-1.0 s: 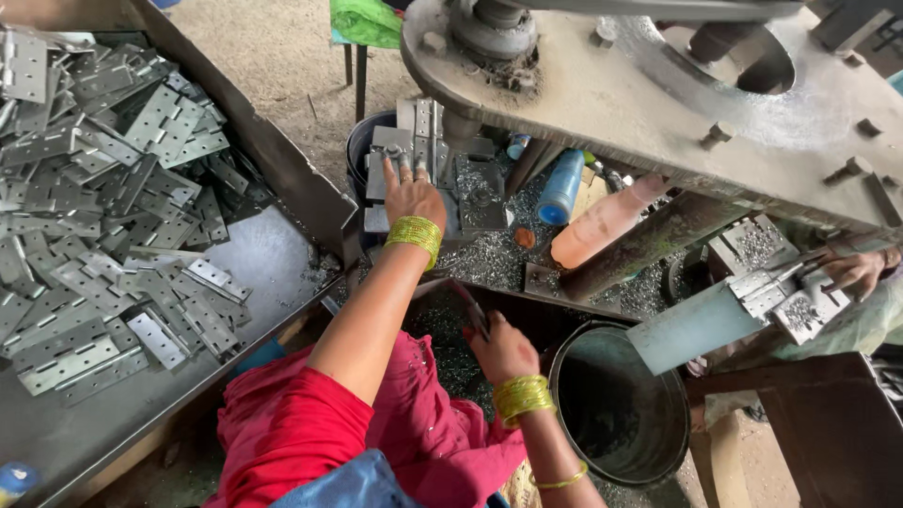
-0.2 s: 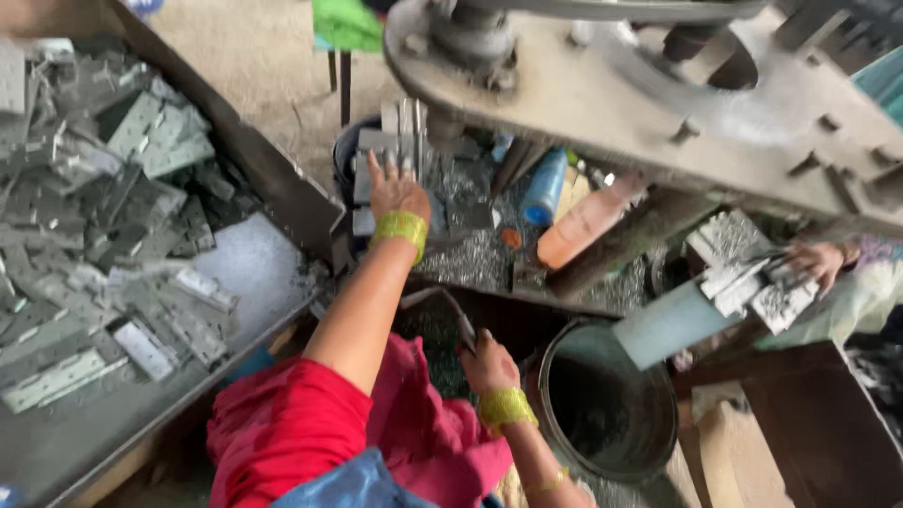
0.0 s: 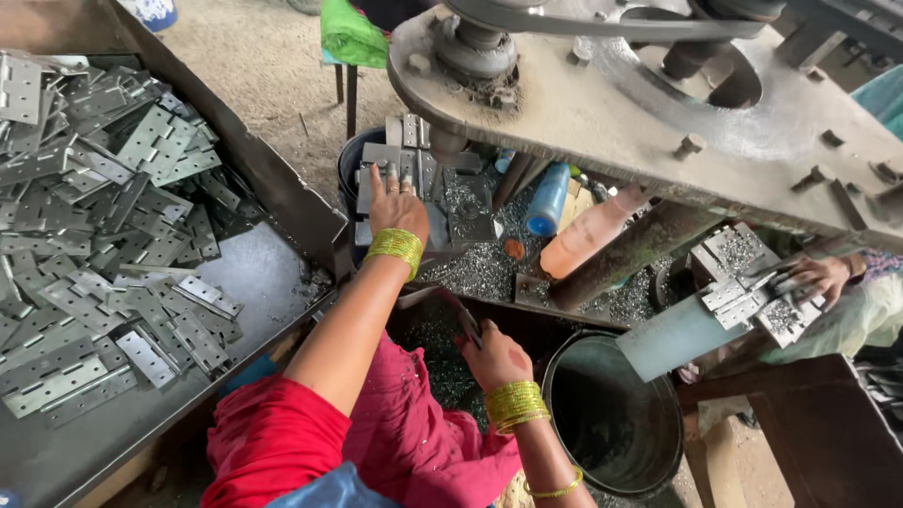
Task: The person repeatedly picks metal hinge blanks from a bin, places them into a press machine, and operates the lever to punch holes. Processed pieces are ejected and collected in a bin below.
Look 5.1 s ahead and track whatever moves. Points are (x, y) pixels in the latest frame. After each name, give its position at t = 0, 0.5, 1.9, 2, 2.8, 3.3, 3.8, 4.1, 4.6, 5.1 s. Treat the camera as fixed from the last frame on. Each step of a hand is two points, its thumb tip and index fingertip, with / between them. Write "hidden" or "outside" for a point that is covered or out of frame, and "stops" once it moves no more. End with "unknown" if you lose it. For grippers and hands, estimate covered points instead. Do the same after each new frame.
dark metal press lever: (463, 316) (464, 322) (457, 291) (462, 307) (461, 333) (463, 333) (464, 318) (465, 320) (465, 318) (463, 306)
left hand: (416, 204)/(406, 185) (416, 211)/(410, 198) (421, 227)/(414, 217) (421, 225)/(411, 212) (431, 243)/(411, 224) (426, 218)/(412, 203) (417, 229)/(410, 224) (417, 226)/(411, 215) stops
right hand: (464, 345)/(483, 337) (469, 352)/(485, 340) (461, 301)/(479, 289) (464, 328)/(483, 312) (458, 366)/(472, 362) (464, 352)/(480, 345) (463, 341)/(479, 332) (468, 346)/(484, 335) (466, 344)/(483, 339) (467, 324)/(481, 325)

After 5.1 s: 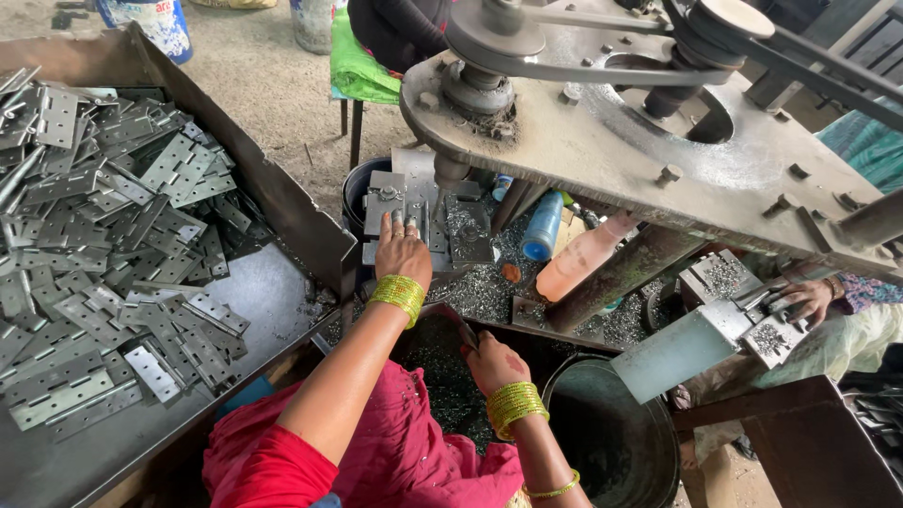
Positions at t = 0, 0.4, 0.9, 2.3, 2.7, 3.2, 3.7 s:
dark metal press lever: (461, 329) (462, 333) (463, 343) (461, 357) (467, 334) (448, 281) (441, 284)
steel hinge blank: (422, 226) (420, 223) (418, 221) (417, 198) (398, 206) stops
shiny folded steel hinge: (152, 373) (152, 373) (152, 373) (152, 373) (152, 373) (134, 357) (173, 355)
left hand: (422, 244)/(412, 237) (412, 248)/(408, 251) (414, 246)/(412, 230) (422, 226)/(415, 213) (383, 292)/(386, 269) (218, 356)/(171, 331) (219, 361)/(208, 342)
right hand: (466, 346)/(479, 347) (468, 352)/(480, 352) (466, 363)/(480, 358) (459, 385)/(474, 384) (471, 370)/(485, 366) (474, 269)/(489, 270) (472, 278)/(483, 278)

